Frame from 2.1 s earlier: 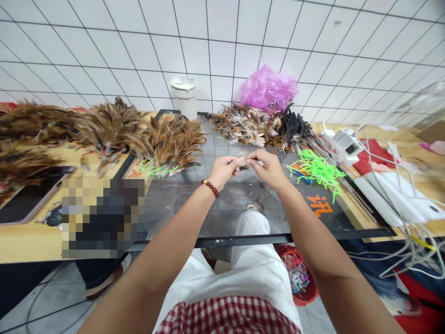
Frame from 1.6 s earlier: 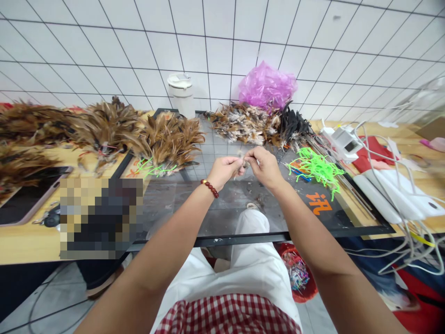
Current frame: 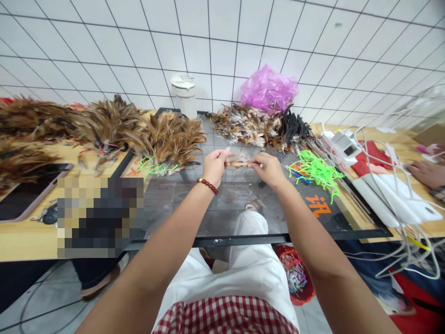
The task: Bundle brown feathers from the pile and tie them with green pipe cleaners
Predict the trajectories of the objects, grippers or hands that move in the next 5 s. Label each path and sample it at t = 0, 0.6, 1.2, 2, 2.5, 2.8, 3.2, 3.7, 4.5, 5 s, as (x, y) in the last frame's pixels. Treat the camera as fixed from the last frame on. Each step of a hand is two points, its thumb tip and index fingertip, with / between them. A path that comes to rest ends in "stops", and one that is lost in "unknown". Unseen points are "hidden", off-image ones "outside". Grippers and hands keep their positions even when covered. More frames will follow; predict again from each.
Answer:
small bunch of brown feathers: (227, 158) (237, 163) (240, 165) (238, 168) (239, 165) (238, 167) (241, 165) (238, 165) (240, 165) (243, 165)
left hand: (230, 149)/(230, 155) (236, 157)/(238, 160) unknown
right hand: (250, 164)/(247, 165) (246, 168)/(243, 169) (247, 160)/(246, 164) (247, 158)/(246, 161) (244, 160)/(244, 160) (245, 159)/(244, 162) (246, 156)/(245, 159) (244, 162)/(236, 150) (248, 158)/(241, 147) (249, 159)/(248, 162)

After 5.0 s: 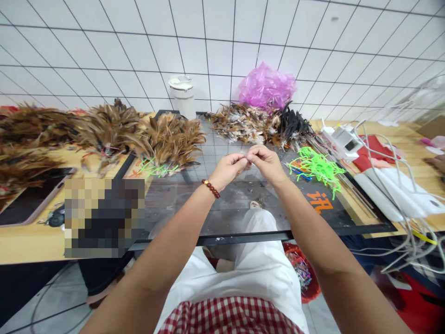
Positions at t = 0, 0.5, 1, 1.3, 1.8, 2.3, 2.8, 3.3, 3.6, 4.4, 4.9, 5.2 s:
small bunch of brown feathers: (242, 163) (240, 164) (236, 170) (231, 159) (240, 164) (238, 163) (239, 162) (239, 163) (240, 162) (237, 167) stops
single brown feather: hidden hidden hidden hidden hidden hidden hidden hidden hidden (243, 175) (246, 184) (246, 184)
left hand: (252, 159)/(250, 165) (248, 156)/(245, 166) (250, 160)/(245, 170) (238, 150)/(238, 157) (243, 165)/(243, 171) (240, 160)/(242, 164) (241, 158)/(241, 163) (242, 160)/(244, 163) (244, 160)/(245, 163) (245, 156)/(244, 162) (247, 157)/(246, 163) (244, 156)/(241, 164)
right hand: (248, 157)/(248, 160) (250, 153)/(241, 147) (246, 158)/(242, 157) (249, 161)/(247, 162) (247, 165)/(243, 166) (247, 158)/(245, 158) (245, 166)/(247, 168) (247, 157)/(248, 159) (246, 159)/(247, 160) (246, 159)/(246, 160) (248, 154)/(244, 152) (244, 160)/(237, 152)

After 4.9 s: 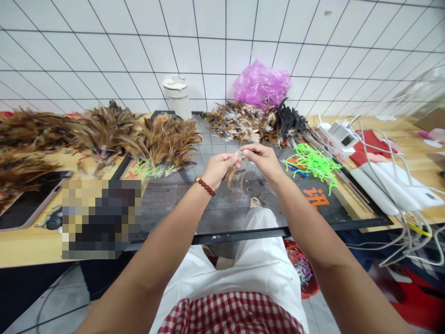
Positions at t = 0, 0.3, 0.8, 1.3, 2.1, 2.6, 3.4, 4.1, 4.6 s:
small bunch of brown feathers: (233, 167) (230, 165) (222, 164) (229, 167) (231, 168) (232, 167) (232, 168) (231, 163) (226, 166)
left hand: (242, 155)/(241, 161) (239, 155)/(236, 163) (229, 147)/(228, 153) (240, 158)/(238, 165) (241, 155)/(241, 162) (243, 157)/(242, 163) (243, 156)/(241, 164) (238, 152)/(237, 160) (234, 151)/(234, 157)
right hand: (243, 153)/(239, 150) (239, 159)/(231, 151) (243, 179)/(241, 181) (246, 156)/(244, 157) (253, 144)/(250, 142) (246, 149)/(247, 150) (240, 153)/(241, 155) (239, 166)/(242, 164) (244, 154)/(244, 156)

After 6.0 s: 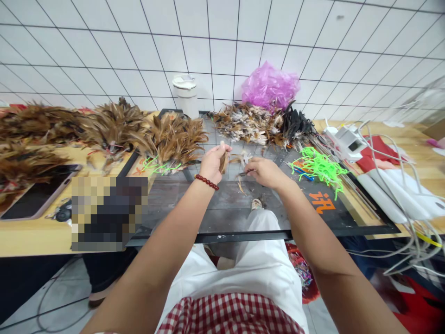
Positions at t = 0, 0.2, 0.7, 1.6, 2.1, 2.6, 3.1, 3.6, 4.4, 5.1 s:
small bunch of brown feathers: (223, 160) (230, 164) (238, 166) (240, 165) (237, 160) (241, 162) (243, 164) (244, 162) (246, 163) (231, 156)
left hand: (229, 142)/(228, 148) (239, 148)/(238, 155) (247, 155)/(245, 161) (249, 157)/(247, 163) (242, 153)/(242, 159) (245, 157)/(245, 163) (247, 162)/(247, 169) (249, 158)/(247, 165) (254, 160)/(251, 167) (237, 147)/(236, 154)
right hand: (252, 172)/(246, 173) (252, 168)/(246, 170) (247, 161)/(248, 153) (250, 157)/(249, 158) (249, 201)/(249, 193) (251, 187)/(247, 190) (250, 167)/(250, 169) (251, 158)/(248, 154) (250, 158)/(248, 159) (254, 167)/(247, 167)

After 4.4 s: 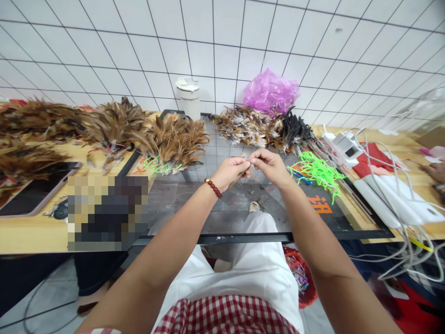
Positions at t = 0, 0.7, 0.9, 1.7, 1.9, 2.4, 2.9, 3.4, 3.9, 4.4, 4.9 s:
small bunch of brown feathers: (247, 165) (232, 157) (229, 157) (240, 162) (242, 164) (241, 167) (233, 161) (227, 158) (242, 164) stops
left hand: (255, 162)/(251, 169) (238, 149)/(237, 156) (234, 147)/(234, 153) (245, 156)/(245, 163) (247, 158)/(247, 163) (248, 157)/(246, 163) (239, 152)/(238, 159) (231, 145)/(231, 152) (247, 159)/(246, 166) stops
right hand: (251, 160)/(249, 162) (253, 169)/(247, 169) (246, 171)/(247, 168) (249, 159)/(248, 155) (248, 159)/(248, 161) (251, 159)/(250, 163) (253, 167)/(244, 167) (250, 168)/(252, 170) (252, 160)/(246, 158) (248, 158)/(248, 159) (249, 157)/(249, 160)

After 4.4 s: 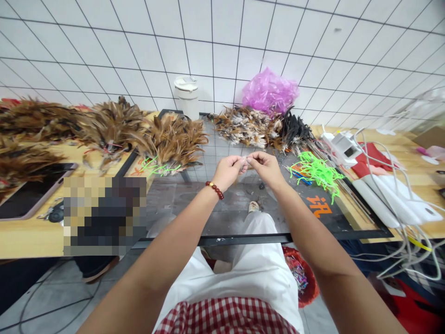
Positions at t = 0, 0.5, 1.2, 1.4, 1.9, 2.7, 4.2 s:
small bunch of brown feathers: (245, 164) (244, 165) (229, 159) (230, 158) (243, 164) (239, 166) (246, 166)
left hand: (248, 159)/(248, 166) (249, 160)/(249, 169) (233, 151)/(235, 154) (233, 151)/(235, 154) (244, 164)/(245, 170) (246, 156)/(244, 164) (252, 161)/(249, 169)
right hand: (248, 159)/(248, 160) (249, 158)/(249, 161) (258, 165)/(255, 160) (259, 167)/(256, 167) (252, 163)/(247, 164) (253, 158)/(250, 153) (250, 156)/(251, 161)

